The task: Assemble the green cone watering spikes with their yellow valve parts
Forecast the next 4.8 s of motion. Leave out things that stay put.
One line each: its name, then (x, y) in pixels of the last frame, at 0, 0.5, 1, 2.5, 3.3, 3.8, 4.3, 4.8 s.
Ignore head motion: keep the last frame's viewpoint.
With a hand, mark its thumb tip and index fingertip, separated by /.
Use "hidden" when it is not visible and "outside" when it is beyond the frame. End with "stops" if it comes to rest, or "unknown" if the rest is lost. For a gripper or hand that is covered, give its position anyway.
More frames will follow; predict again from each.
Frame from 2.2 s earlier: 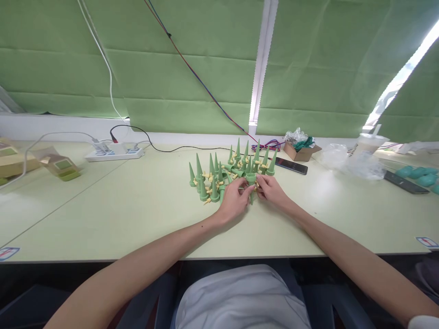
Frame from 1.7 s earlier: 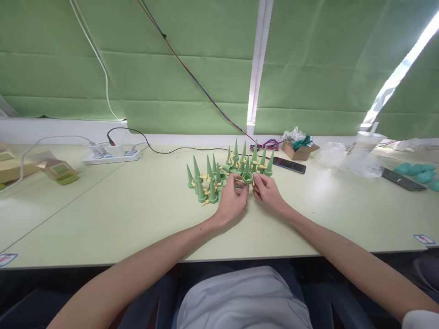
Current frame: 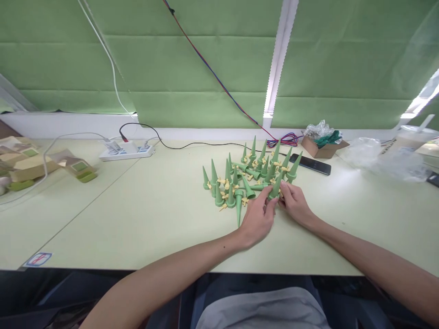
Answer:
green cone watering spike: (276, 187) (270, 191) (272, 192) (274, 195) (272, 195) (273, 191) (273, 192) (279, 189)
left hand: (278, 198)/(277, 189) (271, 194)/(273, 185) (268, 187)/(263, 190) (278, 198)/(270, 204) (271, 185)/(271, 206) (278, 195)/(274, 204) (276, 197)/(280, 195) (273, 186)/(271, 201)
right hand: (280, 182)/(285, 197) (273, 189)/(275, 197) (277, 187)/(277, 195) (277, 183)/(285, 196) (278, 190)/(282, 202) (280, 187)/(288, 199) (278, 186)/(287, 200) (283, 181)/(287, 194)

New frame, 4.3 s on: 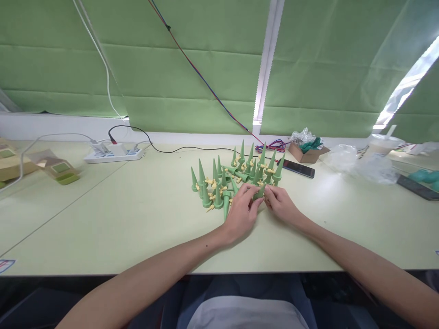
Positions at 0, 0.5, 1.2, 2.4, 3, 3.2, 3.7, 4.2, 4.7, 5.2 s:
green cone watering spike: (259, 193) (265, 189) (263, 199) (255, 199) (254, 200) (254, 200) (254, 198) (255, 193) (254, 191) (251, 190)
small yellow valve: hidden hidden (267, 194) (259, 191) (259, 194) (258, 193) (261, 186) (261, 188) (261, 193) (261, 193)
left hand: (261, 198)/(266, 196) (258, 187)/(257, 201) (267, 196)/(258, 203) (257, 191)/(256, 202) (256, 190)/(254, 203) (256, 190)/(254, 202) (257, 188)/(256, 184) (254, 193)/(257, 187) (258, 193)/(252, 202) (252, 194)/(248, 201)
right hand: (263, 187)/(272, 202) (268, 182)/(273, 195) (266, 186)/(272, 200) (258, 191)/(267, 201) (256, 196)/(264, 203) (256, 195)/(263, 202) (259, 189)/(266, 202) (261, 186)/(270, 202) (265, 182)/(268, 197) (263, 195)/(259, 193)

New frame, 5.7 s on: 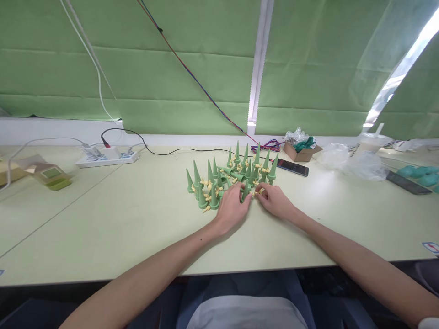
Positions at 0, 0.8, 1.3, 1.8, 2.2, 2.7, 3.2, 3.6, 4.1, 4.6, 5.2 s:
right hand: (257, 193)/(257, 195) (259, 192)/(254, 194) (256, 190)/(257, 192) (255, 188)/(260, 193) (253, 188)/(259, 195) (253, 189)/(255, 195) (252, 191)/(254, 194) (252, 190)/(255, 196) (253, 187)/(265, 200) (252, 191)/(252, 195) (255, 185)/(261, 203)

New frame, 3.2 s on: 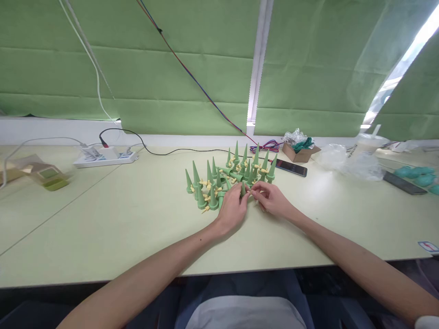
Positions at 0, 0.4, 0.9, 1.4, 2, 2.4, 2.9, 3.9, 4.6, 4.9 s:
right hand: (251, 191)/(252, 195) (251, 190)/(253, 196) (252, 188)/(264, 200) (250, 191)/(251, 195) (254, 185)/(260, 203) (252, 189)/(255, 198) (251, 188)/(254, 199) (251, 189)/(256, 203) (252, 189)/(260, 202) (251, 189)/(252, 194)

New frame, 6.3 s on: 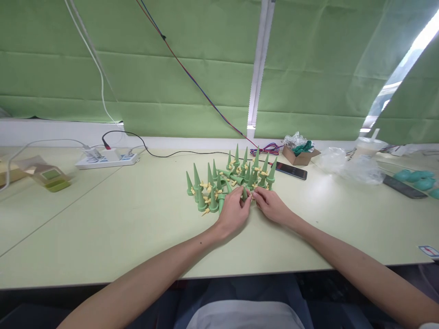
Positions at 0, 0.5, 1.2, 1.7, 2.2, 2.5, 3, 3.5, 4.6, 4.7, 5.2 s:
green cone watering spike: (245, 195) (246, 196) (247, 197) (246, 197) (248, 198) (250, 199) (253, 192) (227, 165) (216, 176) (216, 176) (215, 172)
left hand: (251, 196)/(250, 201) (253, 199)/(252, 202) (253, 200)/(253, 204) (252, 200)/(252, 200) (253, 204)/(253, 195) (256, 204)/(255, 195) (256, 204)/(253, 199) (263, 226)/(264, 234) stops
right hand: (253, 192)/(260, 202) (253, 192)/(261, 203) (253, 191)/(263, 203) (255, 187)/(265, 201) (251, 196)/(253, 196) (252, 195)/(254, 198) (255, 185)/(260, 188) (230, 154)/(230, 159) (213, 172)/(217, 177) (213, 175)/(215, 179) (217, 170)/(217, 172)

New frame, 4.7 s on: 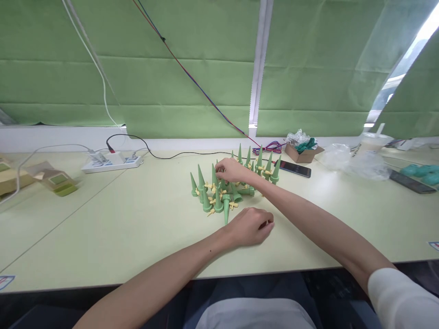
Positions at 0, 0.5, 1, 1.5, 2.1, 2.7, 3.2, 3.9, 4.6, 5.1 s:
green cone watering spike: hidden (252, 185) (252, 185) (250, 191) (264, 210) (269, 215) (269, 216) (270, 216) (250, 194) (249, 192)
left hand: (270, 224)/(270, 232) (271, 224)/(271, 233) (256, 196)/(255, 197) (255, 196)/(252, 197) (267, 218)/(258, 218) (272, 224)/(265, 225) (273, 225)/(264, 225) (273, 225)/(265, 225) (250, 184)/(244, 198) (250, 189)/(250, 189)
right hand: (217, 175)/(219, 179) (221, 170)/(220, 172) (244, 168)/(243, 166) (248, 172)/(247, 178) (263, 191)/(264, 196) (268, 195)/(270, 200) (268, 195)/(269, 199) (268, 196)/(267, 202) (257, 192)/(260, 196) (262, 183)/(264, 188)

